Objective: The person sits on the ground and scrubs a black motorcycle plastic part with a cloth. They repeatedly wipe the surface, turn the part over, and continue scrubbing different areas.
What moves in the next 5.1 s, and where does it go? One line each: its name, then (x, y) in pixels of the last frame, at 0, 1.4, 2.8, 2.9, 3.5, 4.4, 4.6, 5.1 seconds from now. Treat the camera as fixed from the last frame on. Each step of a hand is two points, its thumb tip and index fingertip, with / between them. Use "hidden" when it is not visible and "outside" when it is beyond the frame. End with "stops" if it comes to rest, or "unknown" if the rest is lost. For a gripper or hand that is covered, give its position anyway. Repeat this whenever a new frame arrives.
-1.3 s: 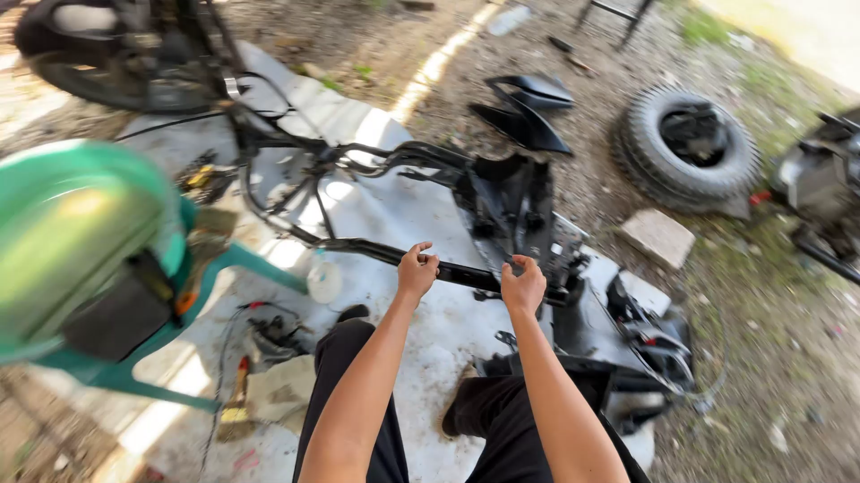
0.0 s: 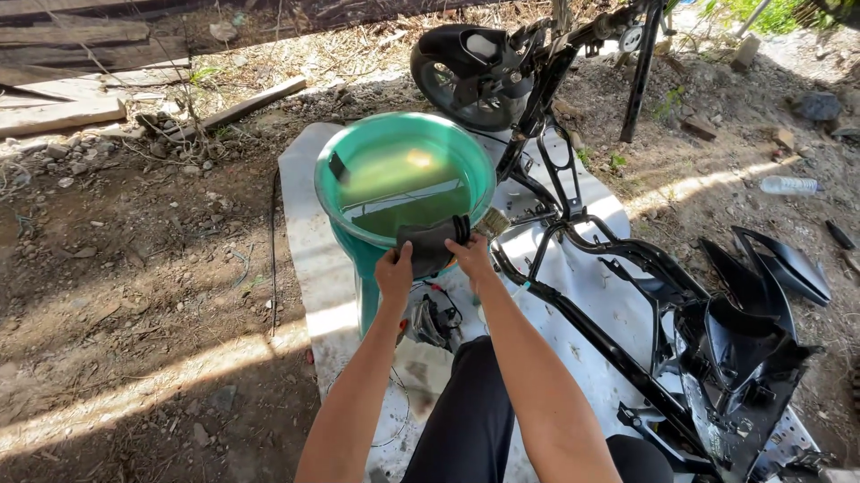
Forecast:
dark grey scrubbing cloth: (430, 247) (540, 315) (687, 456) (700, 464) (714, 450) (714, 433) (709, 427) (715, 433)
left hand: (408, 242)/(408, 256) (534, 292)/(511, 274) (680, 432)/(676, 433) (691, 440)/(687, 442) (725, 440)/(720, 438) (736, 457)/(731, 449) (732, 452)/(728, 445) (739, 466)/(737, 462)
right hand: (447, 240)/(466, 235) (567, 282)/(562, 290) (713, 415)/(714, 415) (725, 423)/(726, 424) (764, 432)/(762, 435) (728, 431)/(744, 447) stops

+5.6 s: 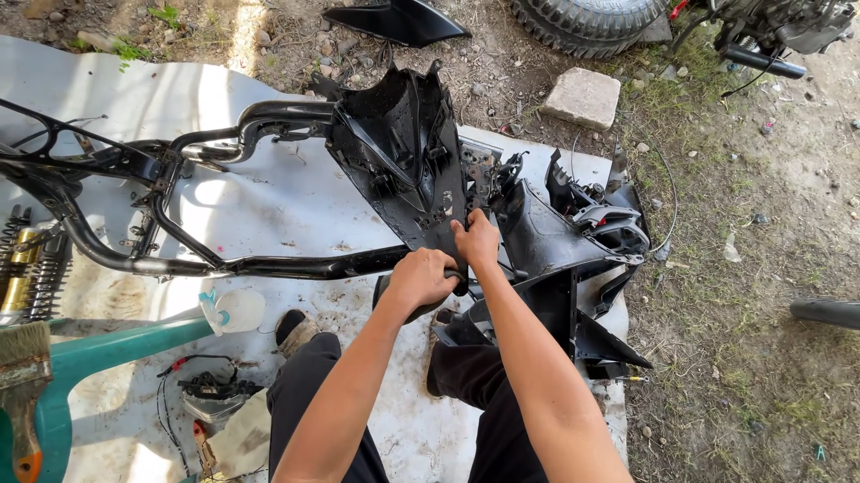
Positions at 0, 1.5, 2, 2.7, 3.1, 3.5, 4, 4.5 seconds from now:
dark grey scrubbing cloth: (408, 298) (419, 280) (429, 272) (443, 273) (473, 267) (493, 275) (421, 266) (405, 304)
left hand: (453, 280)/(457, 272) (421, 238)/(420, 231) (422, 233)/(427, 238) (415, 257)/(379, 245) (406, 270)/(370, 235) (395, 269)/(365, 231) (396, 268)/(364, 234) (394, 269)/(387, 238)
right hand: (452, 223)/(471, 224) (448, 230)/(467, 217) (445, 223)/(453, 240) (456, 231)/(445, 240) (501, 235)/(481, 234) (490, 261)/(493, 242) (407, 277)/(424, 258) (401, 323)/(399, 302)

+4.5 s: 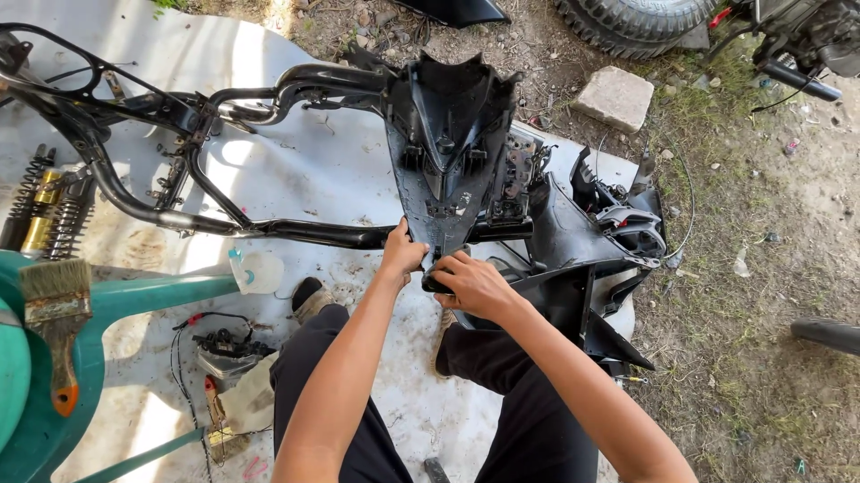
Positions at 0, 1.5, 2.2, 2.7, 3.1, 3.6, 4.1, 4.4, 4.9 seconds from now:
dark grey scrubbing cloth: (441, 280) (466, 233) (472, 261) (476, 282) (474, 256) (488, 228) (473, 263) (482, 221) (475, 219)
left hand: (427, 246)/(422, 216) (430, 252)/(395, 216) (434, 246)/(402, 203) (436, 242)/(408, 205) (437, 248)/(402, 208) stops
right hand: (436, 298)/(435, 278) (456, 240)/(468, 231) (459, 230)/(463, 225) (449, 249)/(453, 237) (464, 221)/(472, 218) (486, 189)/(489, 188) (453, 235)/(457, 222) (480, 194)/(485, 186) (462, 192)/(467, 185)

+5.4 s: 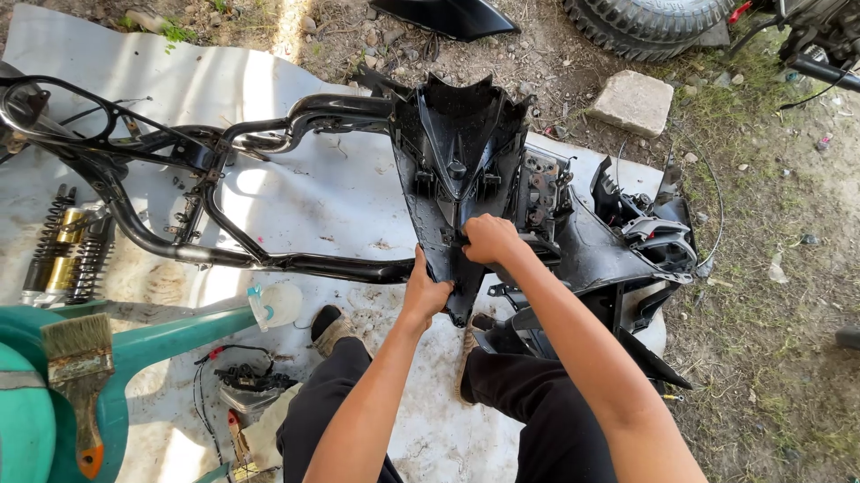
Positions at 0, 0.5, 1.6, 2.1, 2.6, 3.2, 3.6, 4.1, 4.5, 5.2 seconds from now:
dark grey scrubbing cloth: (494, 263) (487, 265) (499, 291) (435, 248) (490, 260) (528, 260) (524, 254) (523, 245) (451, 324) (451, 324)
black pointed motorcycle front fairing: (457, 177) (456, 173) (456, 178) (456, 174) (455, 179) (455, 181) (456, 177) (443, 157) (454, 109) (454, 126)
left hand: (452, 282)/(416, 245) (449, 280)/(413, 238) (436, 270)/(421, 243) (441, 270)/(428, 236) (448, 275)/(421, 246) (461, 274)/(435, 242) (457, 279)/(428, 256) (450, 268)/(426, 239) (442, 254)/(416, 218) (460, 263)/(465, 228)
right hand: (468, 251)/(474, 243) (454, 234)/(464, 229) (459, 272)/(457, 259) (429, 235)/(435, 228) (479, 220)/(492, 219) (529, 228)/(550, 227) (531, 226)/(547, 220) (522, 226)/(535, 210) (493, 191)/(493, 177) (488, 201)/(499, 174)

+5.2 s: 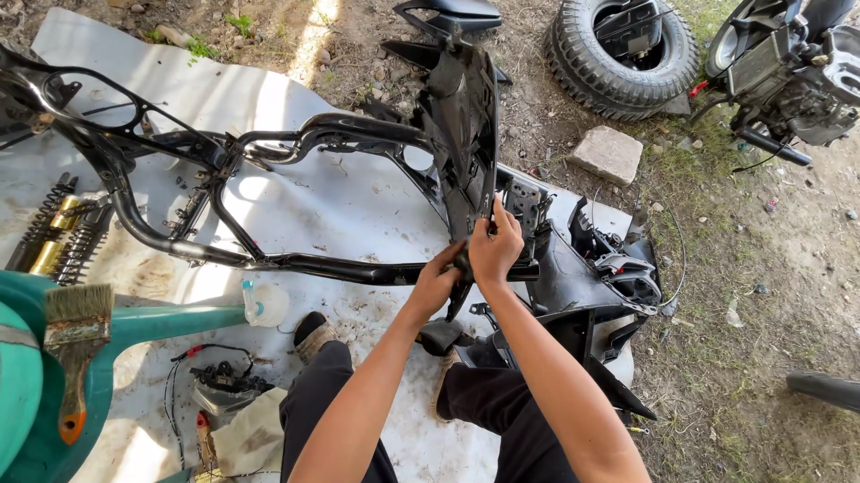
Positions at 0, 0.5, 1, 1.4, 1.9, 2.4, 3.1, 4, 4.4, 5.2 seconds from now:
black pointed motorcycle front fairing: (461, 150) (480, 147) (521, 142) (479, 163) (482, 174) (487, 176) (497, 192) (469, 205) (477, 200) (477, 203)
left hand: (457, 273)/(463, 242) (463, 279)/(466, 234) (468, 281)/(469, 256) (447, 259)/(437, 225) (428, 265)/(432, 233) (439, 250)/(436, 225) (445, 256)/(432, 225) (429, 264)/(416, 234) (428, 258)/(414, 229) (424, 257)/(412, 227)
right hand: (487, 218)/(498, 194) (499, 206)/(518, 191) (542, 212)/(536, 206) (532, 240)/(521, 252) (537, 238)/(526, 241) (546, 241)/(532, 248) (517, 251)/(525, 246) (509, 251)/(515, 242) (503, 258)/(514, 238) (504, 256)/(515, 240)

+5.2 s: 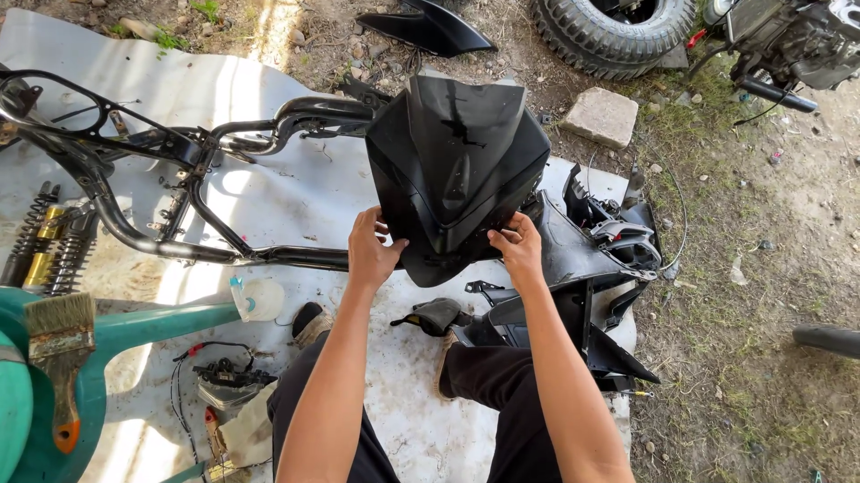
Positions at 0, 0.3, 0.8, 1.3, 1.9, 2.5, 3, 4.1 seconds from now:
black pointed motorcycle front fairing: (456, 180) (443, 206) (444, 195) (447, 182) (448, 185) (442, 211) (456, 173) (458, 197)
left hand: (405, 240)/(390, 210) (405, 243)/(389, 214) (403, 244)/(384, 214) (404, 239)/(379, 208) (407, 240)/(381, 210) (412, 244)/(383, 216) (417, 236)/(387, 200) (456, 260)/(460, 237)
right hand: (488, 232)/(499, 215) (488, 231)/(492, 219) (485, 234)/(494, 217) (487, 230)/(499, 209) (485, 231)/(500, 209) (480, 238)/(493, 212) (469, 227)/(518, 194) (487, 231)/(486, 211)

